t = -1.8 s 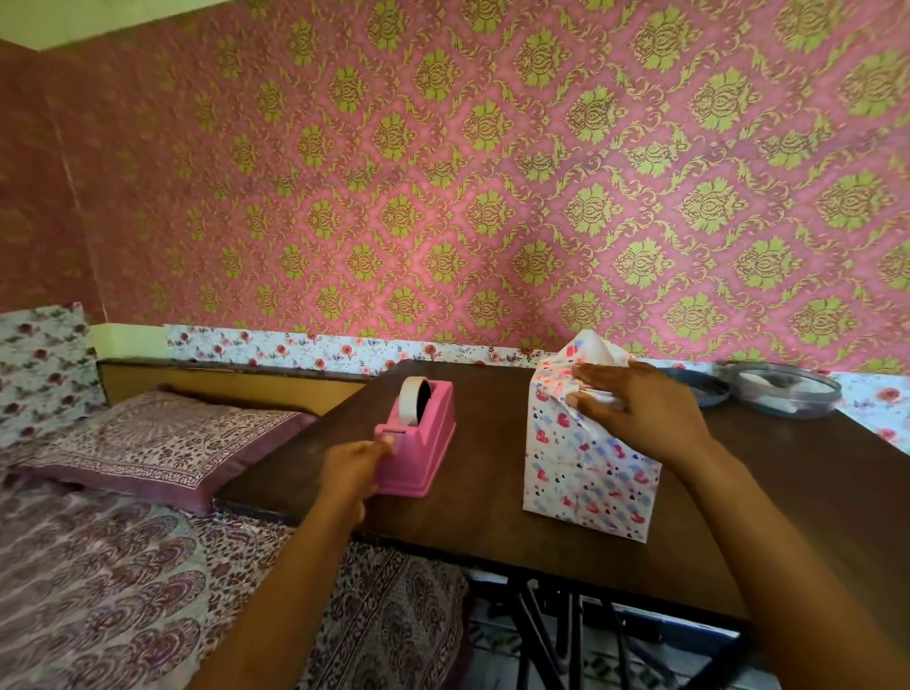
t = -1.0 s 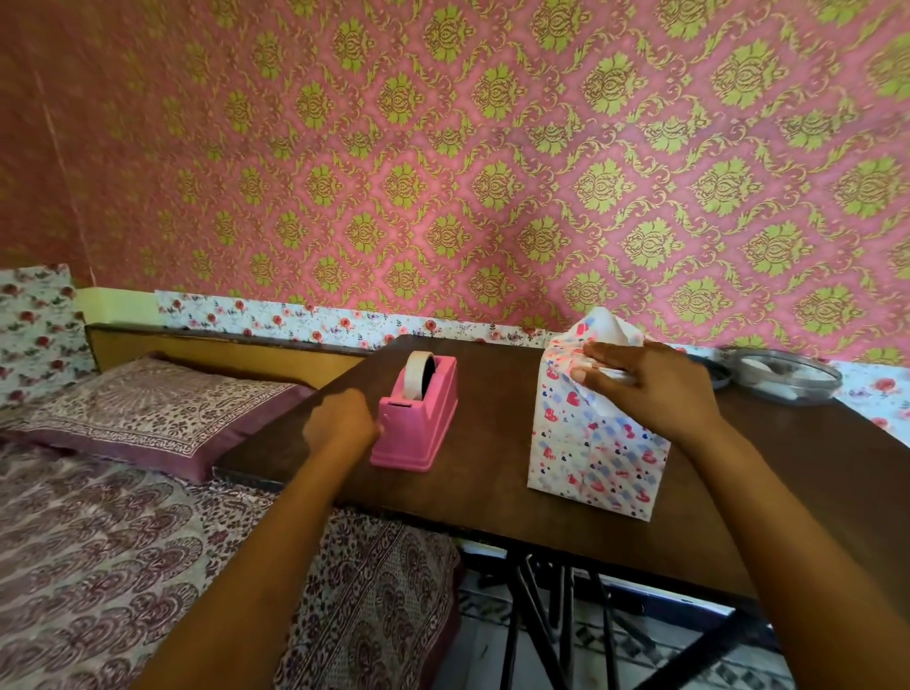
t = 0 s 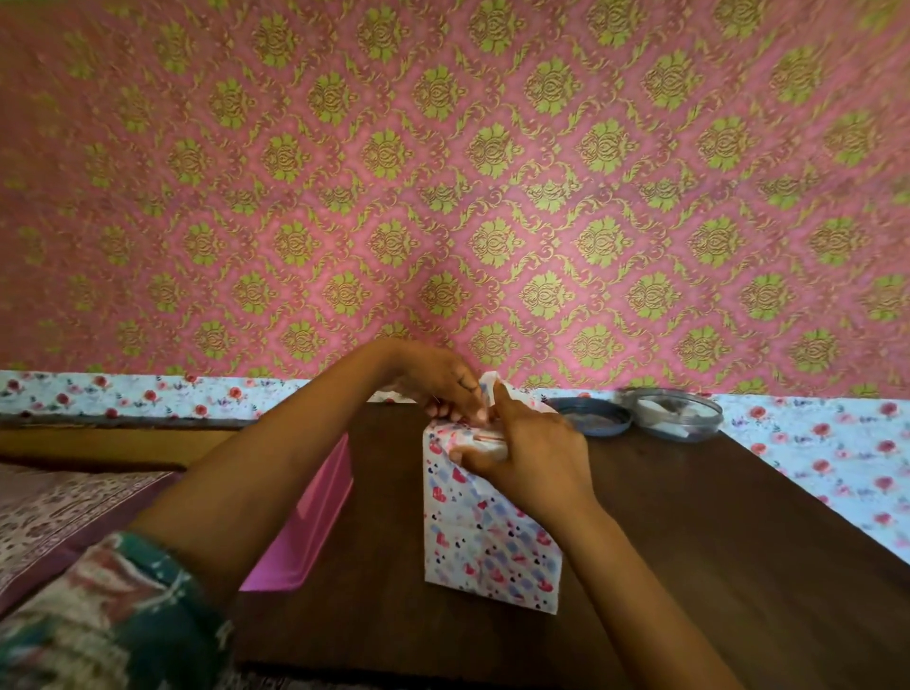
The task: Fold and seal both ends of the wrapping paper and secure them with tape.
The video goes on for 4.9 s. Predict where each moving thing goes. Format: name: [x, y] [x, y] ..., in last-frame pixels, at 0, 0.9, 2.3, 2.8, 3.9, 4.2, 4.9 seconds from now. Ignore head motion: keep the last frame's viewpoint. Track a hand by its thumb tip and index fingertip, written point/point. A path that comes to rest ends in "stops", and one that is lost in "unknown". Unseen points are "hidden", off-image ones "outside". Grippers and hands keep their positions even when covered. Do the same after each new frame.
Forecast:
left hand: [481, 418]/[472, 422] [490, 414]/[470, 437] [434, 401]/[470, 408] [454, 439]/[469, 424] [448, 447]/[471, 419] [437, 413]/[473, 430] [460, 441]/[473, 427]
right hand: [446, 433]/[488, 350] [441, 442]/[486, 359] [497, 485]/[498, 400] [560, 407]/[552, 402] [536, 435]/[512, 420] [550, 422]/[509, 438] [496, 485]/[509, 415]

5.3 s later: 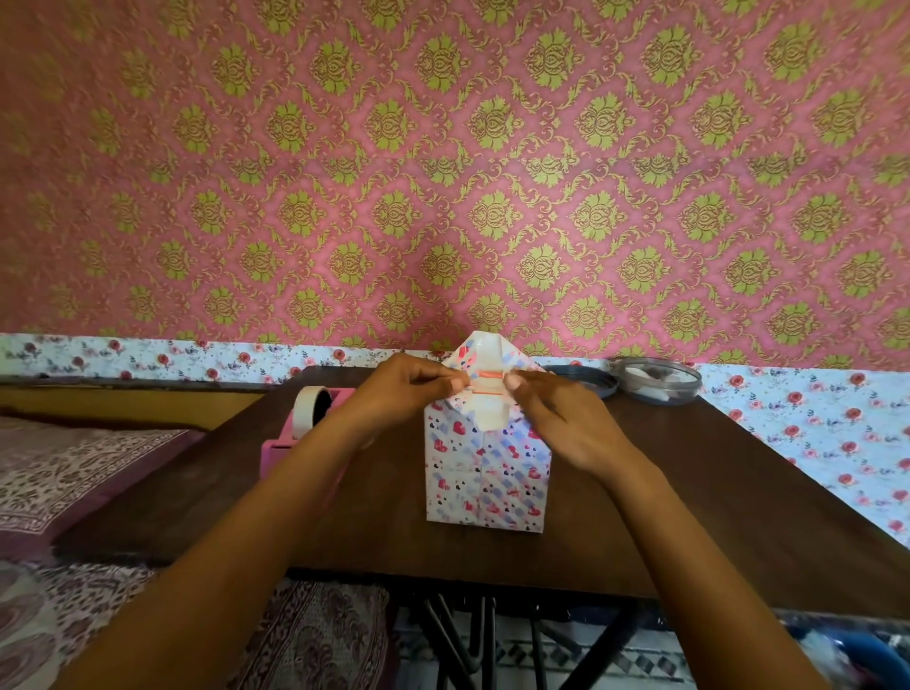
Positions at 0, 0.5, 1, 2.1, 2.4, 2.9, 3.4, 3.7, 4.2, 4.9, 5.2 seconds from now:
piece of clear tape: hidden hidden hidden hidden hidden [373, 380] [503, 365] [512, 369] [509, 384] hidden hidden
left hand: [461, 380]/[470, 374] [358, 379]/[354, 384] [301, 421]/[290, 436] [283, 469]/[277, 481] [278, 462]/[267, 478] [363, 384]/[362, 390] [502, 358]/[491, 364] [508, 363]/[496, 368] [507, 369]/[470, 364] [514, 369]/[530, 370] [510, 381]/[531, 371]
right hand: [500, 379]/[500, 386] [510, 383]/[507, 368] [510, 387]/[506, 372] [511, 386]/[512, 361] [504, 383]/[526, 352] [507, 387]/[527, 364] [509, 385]/[531, 356] [508, 387]/[533, 355] stops

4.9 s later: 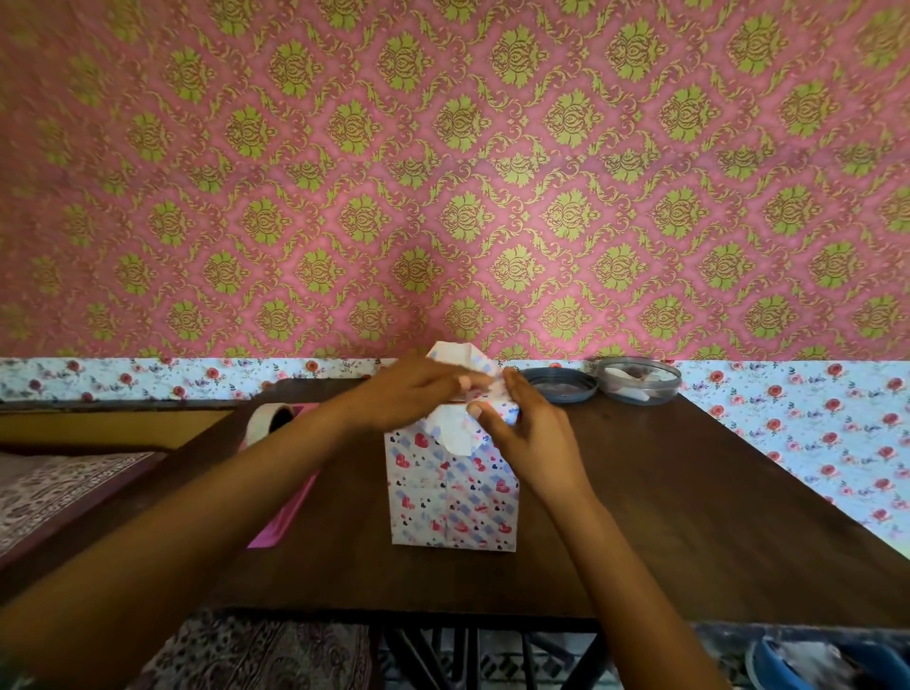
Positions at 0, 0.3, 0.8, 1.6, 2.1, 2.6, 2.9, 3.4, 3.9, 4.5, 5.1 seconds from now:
left hand: [475, 379]/[495, 378] [473, 391]/[497, 379] [397, 406]/[431, 379] [415, 377]/[420, 385] [425, 373]/[424, 385] [435, 380]/[421, 384] [448, 380]/[432, 361] [444, 378]/[432, 369] [412, 340]/[403, 351] [251, 430]/[242, 452] [241, 436]/[236, 448]
right hand: [474, 398]/[504, 358] [471, 396]/[505, 359] [472, 413]/[495, 348] [482, 367]/[494, 402] [481, 370]/[485, 385] [485, 375]/[496, 383] [482, 381]/[508, 366] [432, 419]/[456, 403] [423, 434]/[450, 394] [420, 436]/[443, 377] [422, 444]/[448, 383]

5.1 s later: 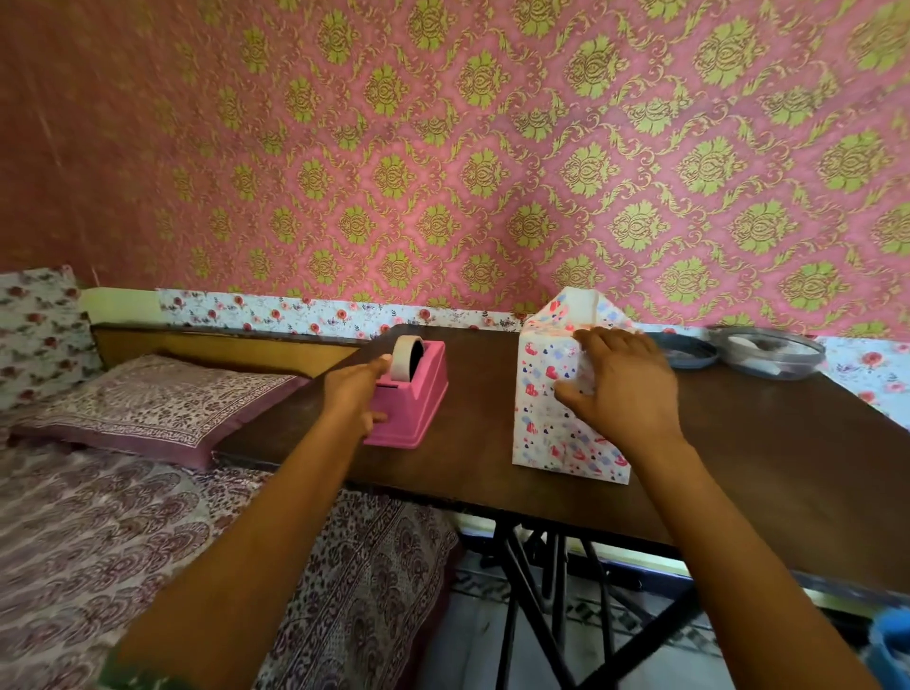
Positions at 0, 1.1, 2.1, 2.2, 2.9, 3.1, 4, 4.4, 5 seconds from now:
piece of clear tape: hidden [377, 397] [375, 416] [392, 376] [587, 312] [591, 320] hidden hidden hidden
left hand: [392, 359]/[385, 369] [379, 407]/[374, 417] [370, 422]/[368, 432] [389, 377]/[393, 388] [589, 308]/[567, 317] [592, 316]/[571, 322] [571, 327]/[528, 331] [580, 316]/[561, 315] [542, 302]/[544, 308]
right hand: [551, 378]/[577, 327] [552, 378]/[578, 325] [553, 378]/[576, 320] [551, 380]/[574, 320] [545, 415]/[567, 365] [538, 432]/[567, 363] [548, 390]/[564, 312] [549, 393]/[566, 313] [626, 331]/[649, 311]

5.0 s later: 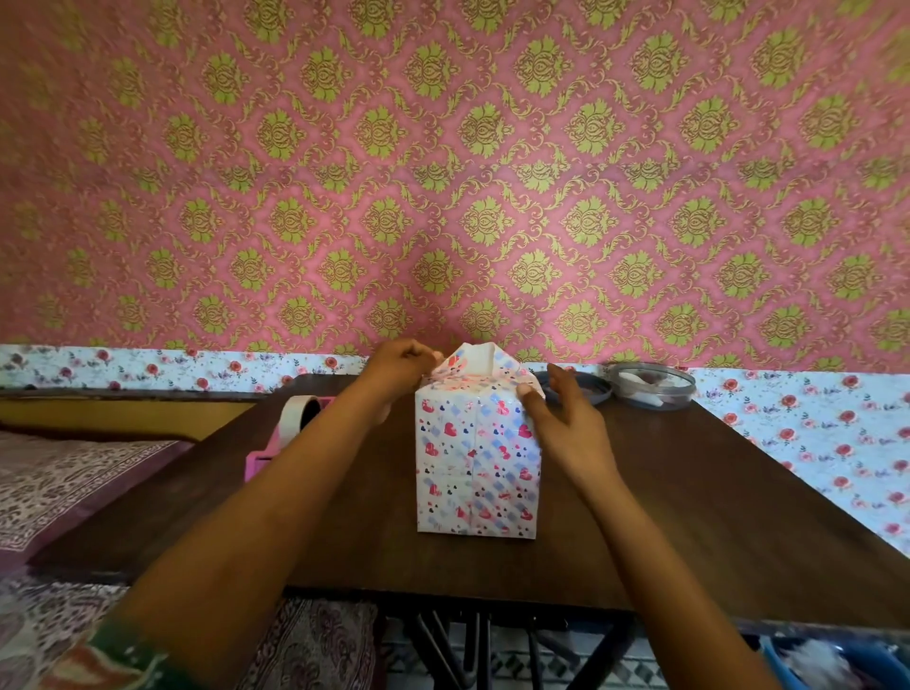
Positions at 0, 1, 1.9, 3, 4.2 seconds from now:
piece of clear tape: hidden hidden [264, 467] [518, 369] hidden
left hand: [441, 354]/[441, 362] [283, 432]/[274, 449] [266, 473]/[254, 485] [513, 368]/[511, 372] [501, 340]/[493, 325]
right hand: [521, 384]/[542, 360] [522, 378]/[521, 393] [525, 377]/[519, 395] [537, 373]/[523, 373] [540, 377]/[526, 371]

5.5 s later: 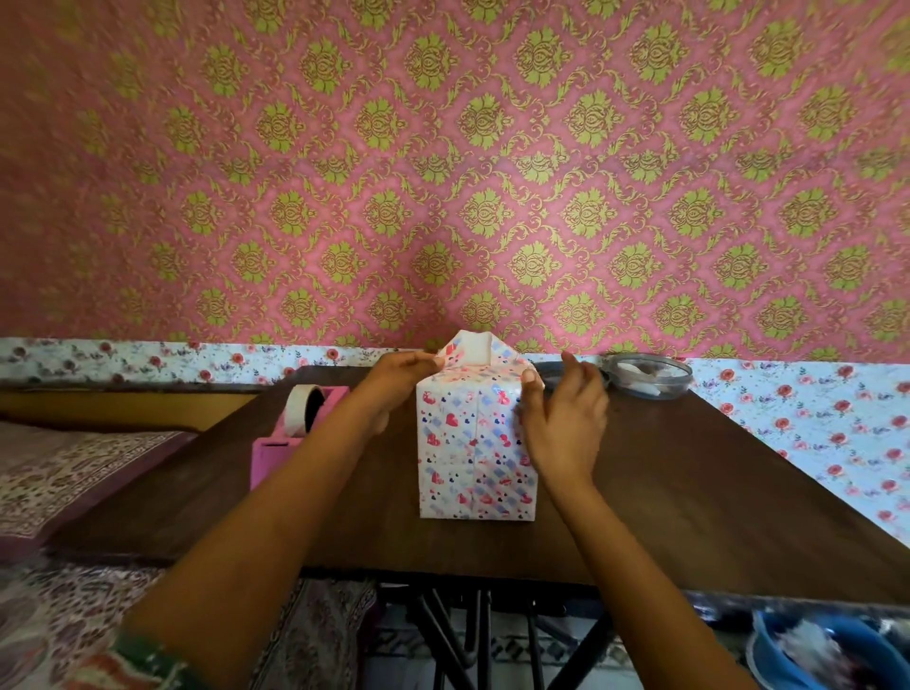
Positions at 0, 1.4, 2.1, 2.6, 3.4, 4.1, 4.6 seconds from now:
box wrapped in heart-patterned paper: [478, 435] [476, 462] [460, 445] [461, 449] [458, 456] [457, 457] [449, 454]
left hand: [446, 357]/[445, 359] [429, 373]/[445, 354] [426, 368]/[430, 372] [435, 356]/[435, 368] [440, 370]/[433, 370] [468, 367]/[438, 370] [463, 363]/[448, 377]
right hand: [534, 367]/[563, 354] [444, 400]/[492, 378] [485, 368]/[487, 395] [490, 361]/[506, 382] [484, 370]/[502, 366] [495, 361]/[489, 366] [404, 438]/[434, 378]

